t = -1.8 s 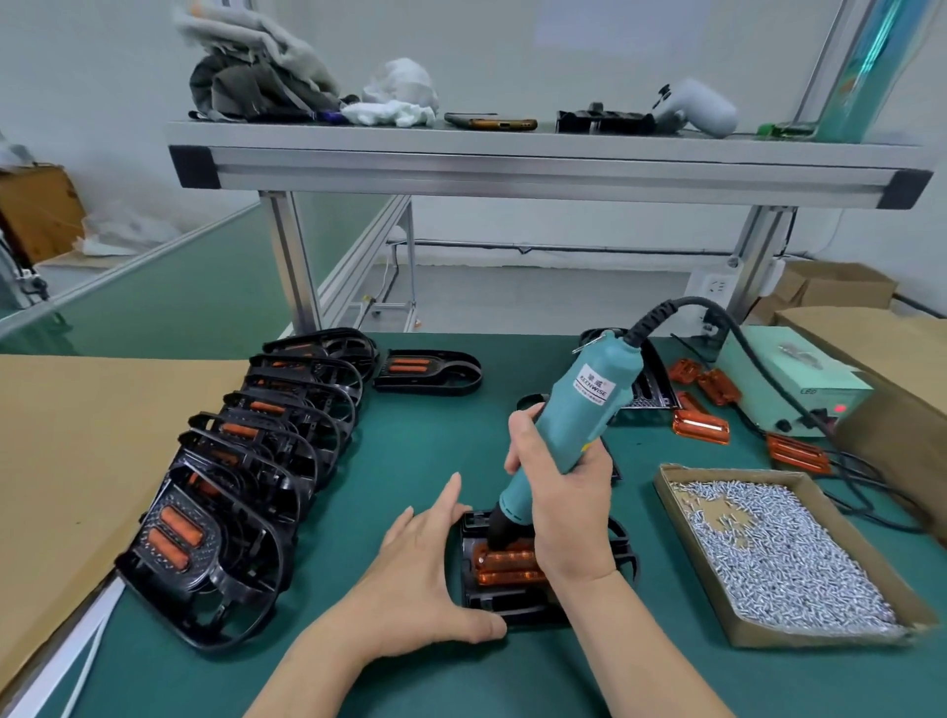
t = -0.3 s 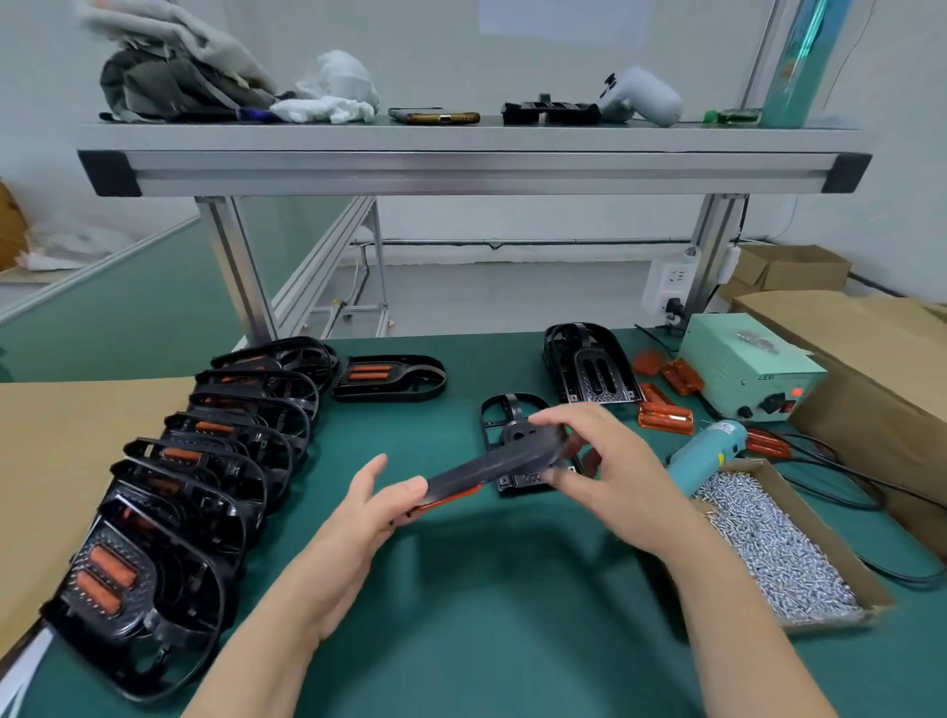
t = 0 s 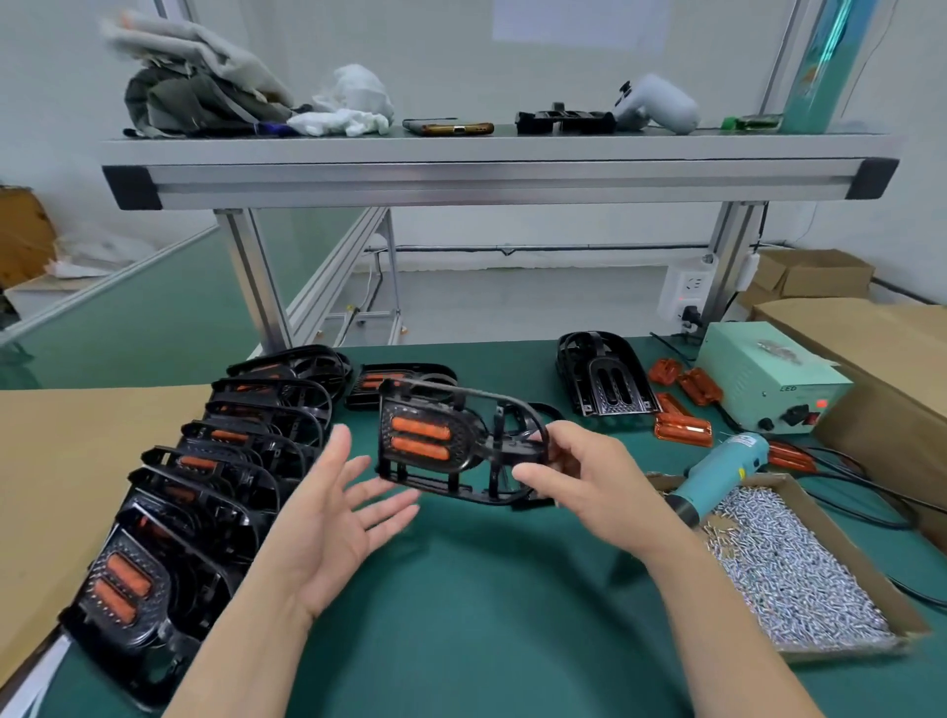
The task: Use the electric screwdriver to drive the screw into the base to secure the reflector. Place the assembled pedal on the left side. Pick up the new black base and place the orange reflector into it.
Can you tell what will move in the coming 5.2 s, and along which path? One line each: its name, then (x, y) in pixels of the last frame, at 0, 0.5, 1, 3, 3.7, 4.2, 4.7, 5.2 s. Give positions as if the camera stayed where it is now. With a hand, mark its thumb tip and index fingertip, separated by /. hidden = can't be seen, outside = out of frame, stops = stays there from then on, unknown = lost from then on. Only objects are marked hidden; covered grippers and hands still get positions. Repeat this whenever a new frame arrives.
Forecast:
black pedal with orange reflector: (465, 443) (440, 430) (412, 384) (396, 391) stops
black pedal base: (539, 426) (539, 426) (539, 426) (521, 409) (463, 475) (463, 514) (466, 561) (483, 560)
left hand: (355, 430)/(375, 448) (412, 460)/(422, 482) (394, 414)/(404, 422) (473, 443)/(485, 439) (388, 480)/(408, 483) (393, 510)/(378, 545) (394, 552)/(366, 585) (461, 565)/(434, 489)
right hand: (514, 468)/(528, 462) (487, 433)/(499, 457) (447, 511)/(438, 503) (494, 471)/(501, 441) (526, 474)/(539, 442) (520, 497)/(517, 452) (513, 532)/(520, 478) (652, 412)/(655, 401)

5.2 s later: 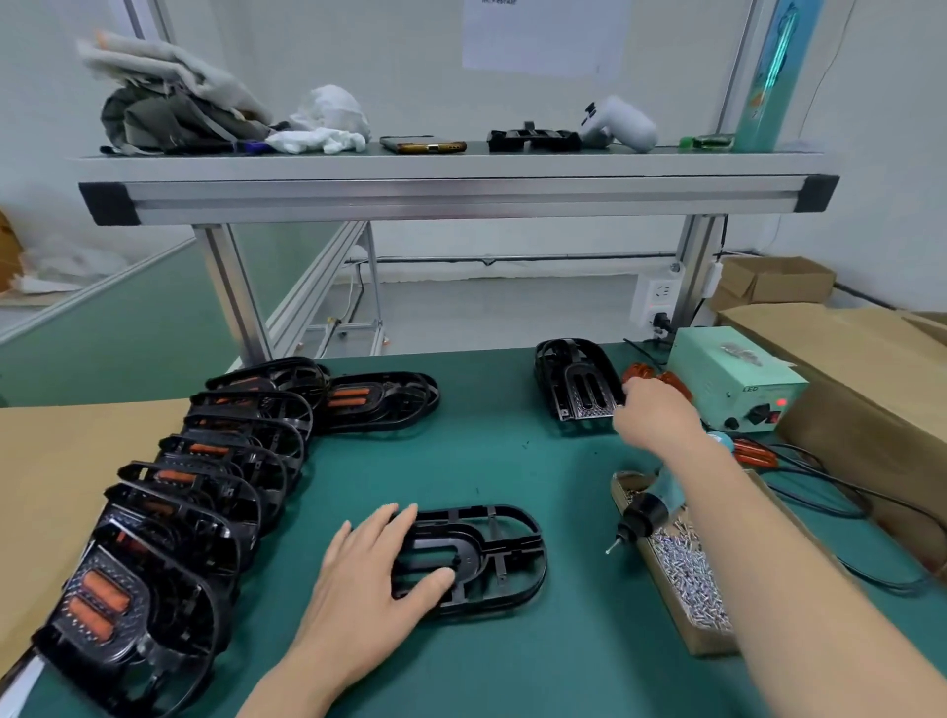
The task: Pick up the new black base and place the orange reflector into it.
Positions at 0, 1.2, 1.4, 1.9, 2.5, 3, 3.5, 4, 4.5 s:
black pedal base: (462, 560) (482, 581) stops
orange reflector: hidden (579, 404) (499, 464) (485, 501) (463, 513) (457, 523) (451, 559) (446, 575) (465, 565)
left hand: (442, 567)/(415, 495) (441, 537)/(431, 503) (467, 491)/(456, 473) (473, 536)/(461, 475) (446, 540)/(438, 485) (429, 554)/(434, 498) (388, 548)/(406, 536) (417, 569)/(429, 562) (472, 574)/(476, 585)
right hand: (624, 414)/(628, 404) (580, 422)/(582, 395) (518, 462)/(516, 458) (510, 499)/(503, 482) (464, 540)/(484, 491) (464, 547)/(471, 484) (457, 571)/(461, 531) (447, 578)/(453, 540) (471, 547)/(465, 525)

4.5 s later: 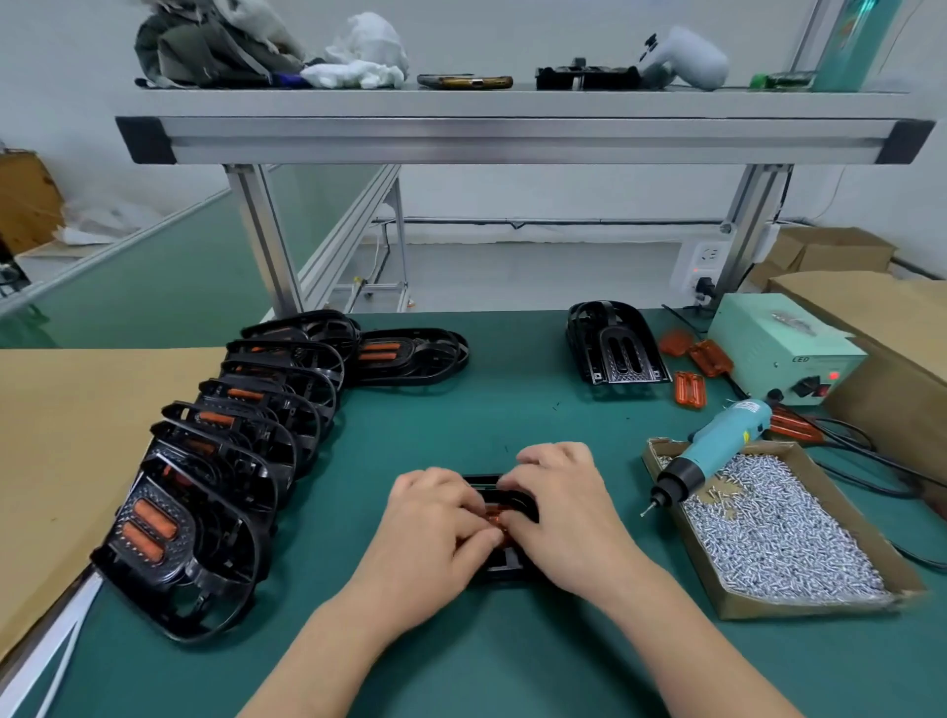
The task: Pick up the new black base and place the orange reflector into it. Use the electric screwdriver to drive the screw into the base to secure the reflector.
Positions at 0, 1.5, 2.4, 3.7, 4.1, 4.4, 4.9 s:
teal electric screwdriver: (715, 449) (715, 449) (712, 446) (675, 398) (667, 402) (660, 404) (639, 408)
small silver screw: hidden hidden hidden (541, 487) (533, 492) (526, 490) (510, 489)
left hand: (501, 526)/(504, 537) (564, 499)/(576, 488) (536, 490)/(545, 490) (529, 500)/(539, 513) (519, 497)/(529, 504) (515, 501)/(524, 498) (498, 502)/(508, 506)
right hand: (501, 500)/(495, 480) (691, 447)/(699, 483) (695, 432)/(754, 426) (648, 348)/(660, 361) (637, 357)/(651, 368) (634, 357)/(649, 368) (611, 365)/(626, 376)

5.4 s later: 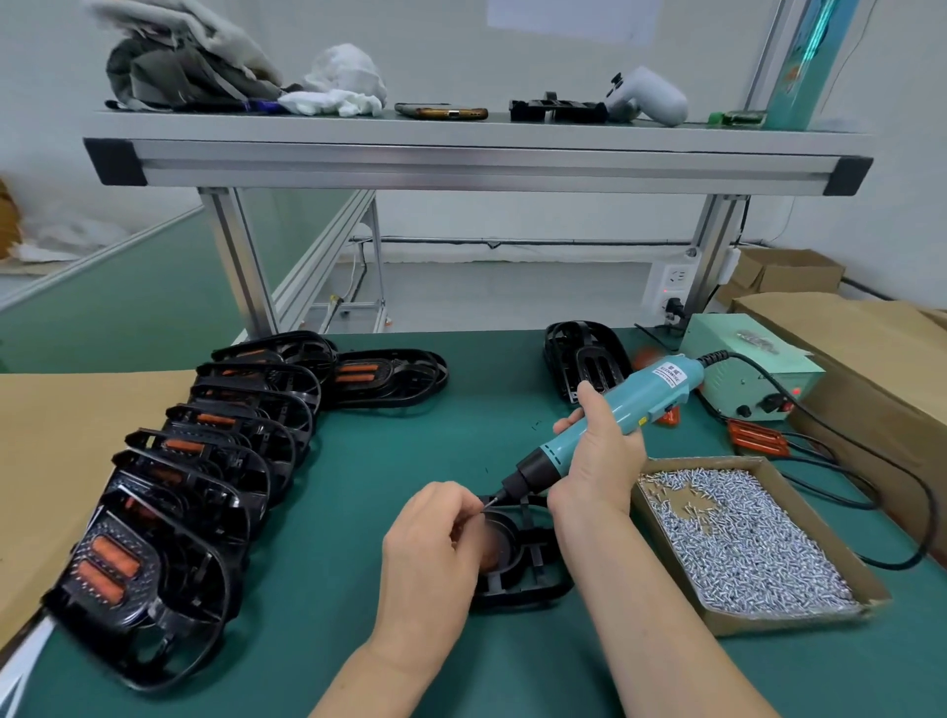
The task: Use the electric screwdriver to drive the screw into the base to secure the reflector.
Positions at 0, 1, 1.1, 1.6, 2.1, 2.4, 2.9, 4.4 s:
teal electric screwdriver: (607, 422) (574, 402) (570, 401) (542, 397) (537, 401) (543, 399) (676, 427) (715, 465)
black pedal base: (503, 555) (498, 554) (497, 553) (494, 554) (495, 555) (494, 554) (502, 550) (533, 529)
orange reflector: (488, 551) (469, 553) (468, 551) (466, 552) (468, 551) (466, 551) (471, 551) (499, 532)
left hand: (469, 524)/(477, 524) (473, 565)/(468, 557) (472, 564)/(470, 558) (470, 562)/(480, 559) (471, 563)/(478, 563) (471, 562)/(480, 563) (504, 593)/(484, 556) (522, 548)/(512, 522)
right hand: (577, 383)/(594, 394) (532, 387)/(544, 394) (526, 388)/(539, 396) (497, 393)/(513, 398) (491, 399)/(510, 417) (498, 393)/(512, 406) (686, 390)/(674, 403) (707, 516)/(712, 531)

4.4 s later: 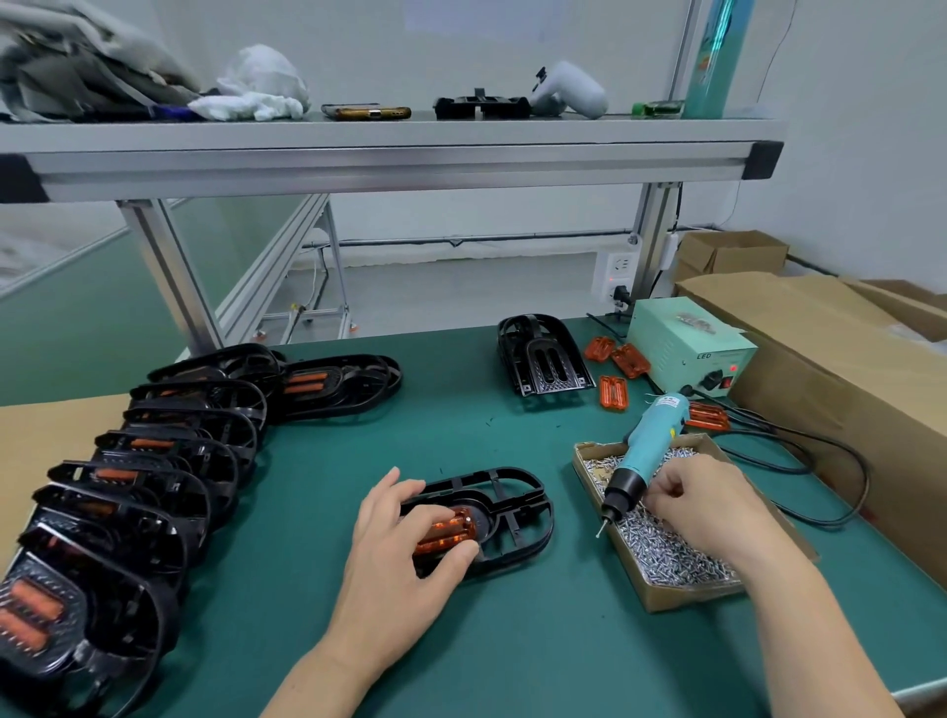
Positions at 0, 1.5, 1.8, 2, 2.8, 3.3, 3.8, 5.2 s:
teal electric screwdriver: (648, 450) (648, 450) (648, 450) (648, 450) (631, 437) (583, 393) (558, 385) (531, 387)
small silver screw: hidden (442, 475) (444, 481) (434, 487) (439, 497) (460, 524) (458, 523) hidden
left hand: (470, 545)/(462, 520) (441, 487)/(448, 471) (445, 482)/(444, 485) (433, 489)/(430, 491) (437, 497)/(442, 501) (455, 528)/(454, 540) (451, 531)/(450, 546) (432, 529)/(424, 537)
right hand: (653, 495)/(658, 509) (446, 475)/(456, 470) (477, 445)/(488, 471) (598, 422)/(615, 414) (613, 407)/(611, 425) (572, 340)/(561, 345) (526, 349)/(533, 360) (499, 364)/(515, 376)

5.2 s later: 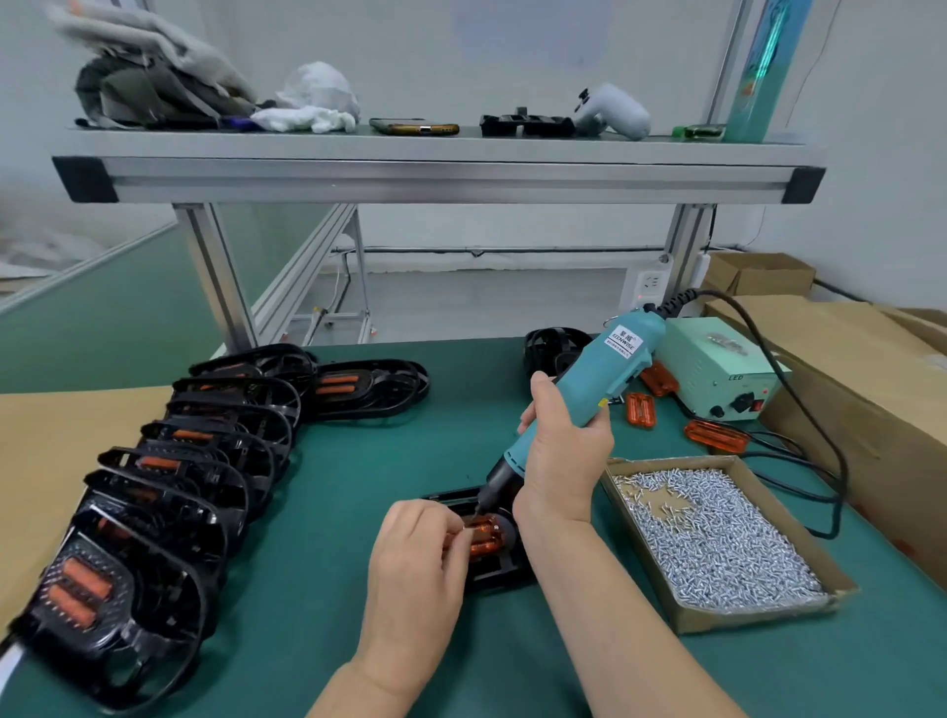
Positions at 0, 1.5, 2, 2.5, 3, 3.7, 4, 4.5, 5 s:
teal electric screwdriver: (577, 400) (472, 397) (462, 403) (491, 408) (620, 418) (674, 470) (672, 461) stops
black pedal base: (496, 540) (485, 540) (485, 538) (490, 539) (495, 538) (505, 540) (500, 530) (441, 464) (398, 428)
orange reflector: (478, 537) (478, 537) (478, 537) (478, 537) (478, 537) (478, 537) (463, 528) (417, 479) (373, 434)
left hand: (461, 536)/(455, 543) (474, 592)/(397, 458) (475, 593)/(399, 460) (473, 595)/(398, 461) (474, 595)/(399, 460) (477, 611)/(460, 496) (466, 576)/(467, 548) (399, 497)/(399, 478) (365, 494)/(327, 460)
right hand: (536, 376)/(551, 389) (439, 388)/(453, 398) (426, 396)/(447, 415) (451, 392)/(462, 419) (635, 379)/(621, 393) (664, 443)/(697, 461) (655, 448)/(674, 414) (502, 441)/(503, 425) (459, 390)/(467, 401)

